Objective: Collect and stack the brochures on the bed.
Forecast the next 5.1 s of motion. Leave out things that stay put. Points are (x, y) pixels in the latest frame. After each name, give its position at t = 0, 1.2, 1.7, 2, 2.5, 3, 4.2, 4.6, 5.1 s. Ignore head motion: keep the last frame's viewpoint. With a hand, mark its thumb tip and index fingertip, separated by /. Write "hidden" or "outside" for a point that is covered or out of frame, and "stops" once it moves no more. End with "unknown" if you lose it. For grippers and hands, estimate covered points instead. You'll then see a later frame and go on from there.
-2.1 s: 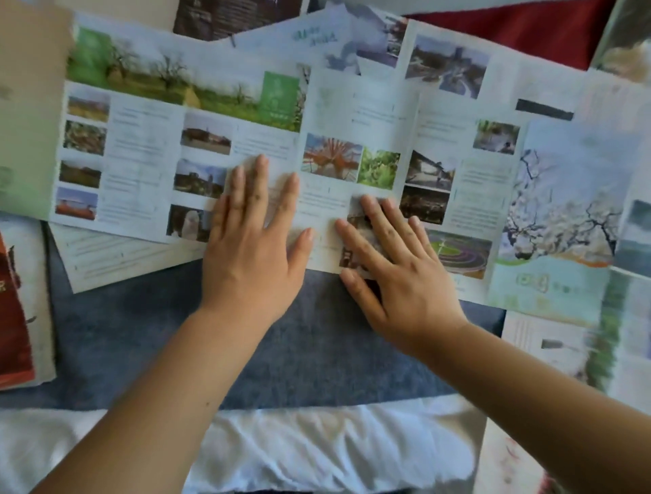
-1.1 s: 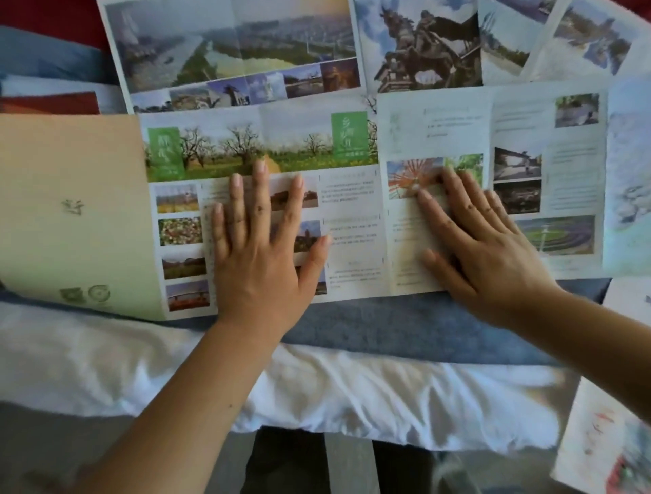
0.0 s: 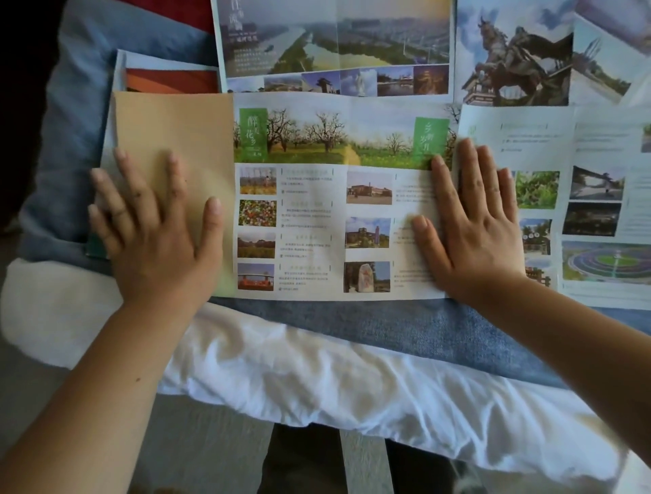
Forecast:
white blossom cover brochure: (427, 202) (459, 208) (499, 210) (562, 215) (596, 220) (588, 217) (419, 204) (453, 206) (462, 206)
left hand: (212, 201)/(167, 154) (260, 198)/(226, 145) (348, 205)/(320, 133) (438, 226)/(411, 138) (481, 225)/(442, 154) (478, 222)/(456, 160) (321, 205)/(289, 141) (383, 214)/(330, 134) (390, 211)/(346, 147)
right hand: (421, 214)/(447, 155) (369, 232)/(378, 176) (388, 231)/(394, 189) (511, 234)/(526, 187) (566, 249)/(587, 201) (564, 248)/(586, 200) (482, 235)/(507, 180) (482, 235)/(504, 182) (531, 266)/(483, 193)

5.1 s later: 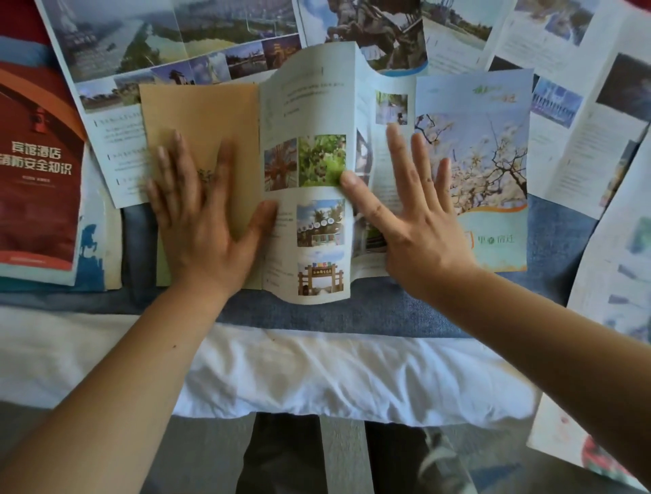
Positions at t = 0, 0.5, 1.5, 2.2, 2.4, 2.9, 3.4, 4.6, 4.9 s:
white blossom cover brochure: (341, 178) (368, 188) (411, 190) (485, 190) (484, 189) (370, 192) (314, 196) (140, 191) (152, 189)
left hand: (267, 195)/(222, 139) (274, 200)/(206, 138) (329, 212)/(275, 134) (494, 220)/(454, 151) (481, 218)/(450, 155) (365, 217)/(334, 151) (328, 219)/(272, 155) (109, 229)/(59, 171) (139, 226)/(107, 182)
right hand: (429, 226)/(348, 162) (332, 234)/(329, 183) (497, 214)/(533, 161) (508, 210)/(535, 162) (515, 210)/(535, 163) (444, 226)/(449, 178) (381, 222)/(399, 171) (146, 233)/(158, 169) (154, 224)/(166, 168)

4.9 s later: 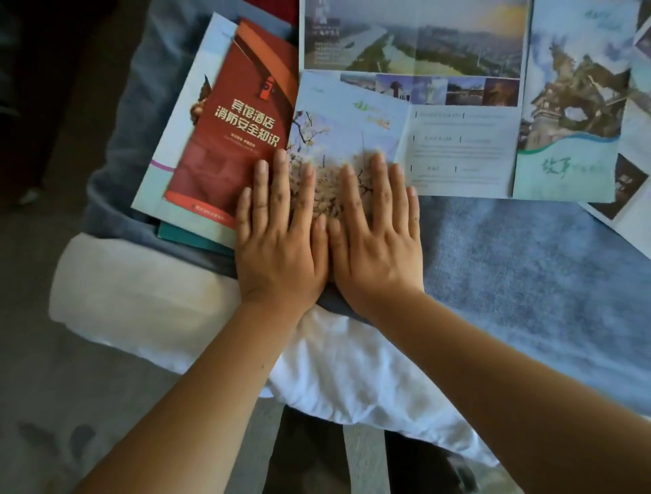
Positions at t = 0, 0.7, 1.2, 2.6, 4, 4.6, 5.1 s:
white blossom cover brochure: (341, 183) (339, 184) (341, 179) (250, 135) (257, 152) stops
horse statue cover brochure: (468, 92) (542, 71) (520, 71) (520, 71) (532, 74) (435, 86) (385, 155)
left hand: (315, 214)/(299, 166) (318, 214)/(302, 164) (307, 216)/(309, 169) (200, 149)/(176, 111) (397, 232)/(361, 177) (582, 123)/(579, 58) (515, 207)/(510, 154)
right hand: (334, 217)/(355, 167) (438, 156)/(466, 111) (332, 228)/(350, 177) (232, 194)/(285, 135) (430, 149)/(406, 141) outside (557, 231)/(624, 195)

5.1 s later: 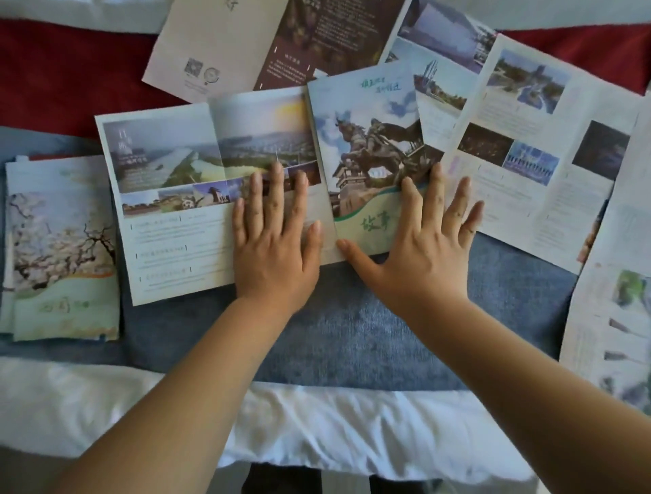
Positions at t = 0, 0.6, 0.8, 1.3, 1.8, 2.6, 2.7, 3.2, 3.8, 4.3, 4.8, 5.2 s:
horse statue cover brochure: (275, 183) (275, 216) (270, 220) (259, 220) (319, 222) (331, 215) (338, 210) (398, 206) (399, 205) (441, 201) (431, 212) (420, 211)
left hand: (313, 222)/(294, 176) (299, 260)/(286, 216) (299, 261)/(287, 215) (301, 258)/(288, 214) (301, 261)/(287, 215) (302, 260)/(285, 213) (302, 260)/(284, 215) (214, 263)/(198, 220) (132, 245)/(113, 212) (248, 262)/(208, 194) (330, 248)/(295, 202) (327, 249)/(295, 202)
right hand: (345, 237)/(413, 180) (331, 268)/(400, 183) (345, 269)/(416, 179) (422, 241)/(436, 182) (650, 247)/(620, 208) (527, 224)/(556, 180) (475, 215)/(500, 168) (278, 245)/(283, 196) (282, 244)/(291, 197) (294, 247)/(304, 193) (419, 245)/(436, 193) (417, 244)/(434, 193)

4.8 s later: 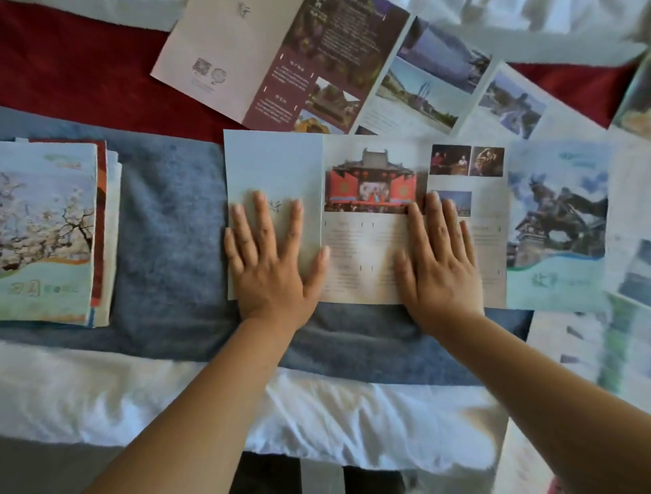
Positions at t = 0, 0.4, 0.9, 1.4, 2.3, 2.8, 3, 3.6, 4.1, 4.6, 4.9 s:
horse statue cover brochure: (417, 221) (422, 221) (355, 246) (361, 243) (454, 248) (469, 247) (514, 249) (590, 253) (574, 253) (466, 246) (338, 243)
left hand: (321, 249)/(290, 203) (318, 250)/(290, 203) (252, 271)/(223, 221) (252, 269)/(214, 218) (343, 274)/(271, 217) (354, 273)/(286, 209) (414, 266)/(357, 193) (555, 296)/(528, 223) (517, 286)/(502, 230) (471, 281)/(449, 222) (359, 248)/(335, 191)
right hand: (404, 251)/(421, 204) (401, 250)/(420, 204) (398, 264)/(410, 216) (444, 256)/(465, 211) (382, 271)/(404, 202) (402, 269)/(422, 224) (433, 268)/(441, 224) (550, 264)/(569, 227) (551, 265)/(567, 227) (477, 264)/(474, 219) (336, 260)/(347, 208)

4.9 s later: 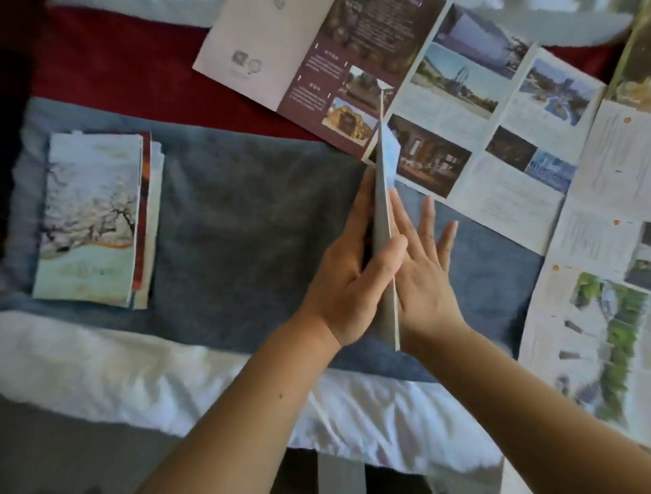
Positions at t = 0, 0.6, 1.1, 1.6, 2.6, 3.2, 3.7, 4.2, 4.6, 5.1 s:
horse statue cover brochure: (387, 219) (293, 242) (270, 245) outside (37, 202) (32, 211) (103, 212) hidden hidden hidden
red monument cover brochure: (605, 265) (605, 265) (605, 265) (605, 265) (605, 265) (605, 265) (605, 265) outside outside (469, 250)
left hand: (402, 232)/(376, 176) (293, 268)/(265, 225) (277, 267)/(269, 221) (56, 253)/(32, 190) (104, 243)/(82, 211) (97, 254)/(61, 207) (370, 227)/(395, 174) (591, 278)/(587, 237) (634, 232)/(638, 187) (506, 159)/(515, 112)
right hand: (373, 249)/(387, 195) (318, 262)/(332, 215) (308, 260)/(322, 215) (107, 262)/(109, 209) (131, 236)/(128, 192) (127, 236)/(115, 191) (408, 228)/(415, 172) (635, 261)/outside (619, 270)/(642, 227) (507, 301)/(482, 261)

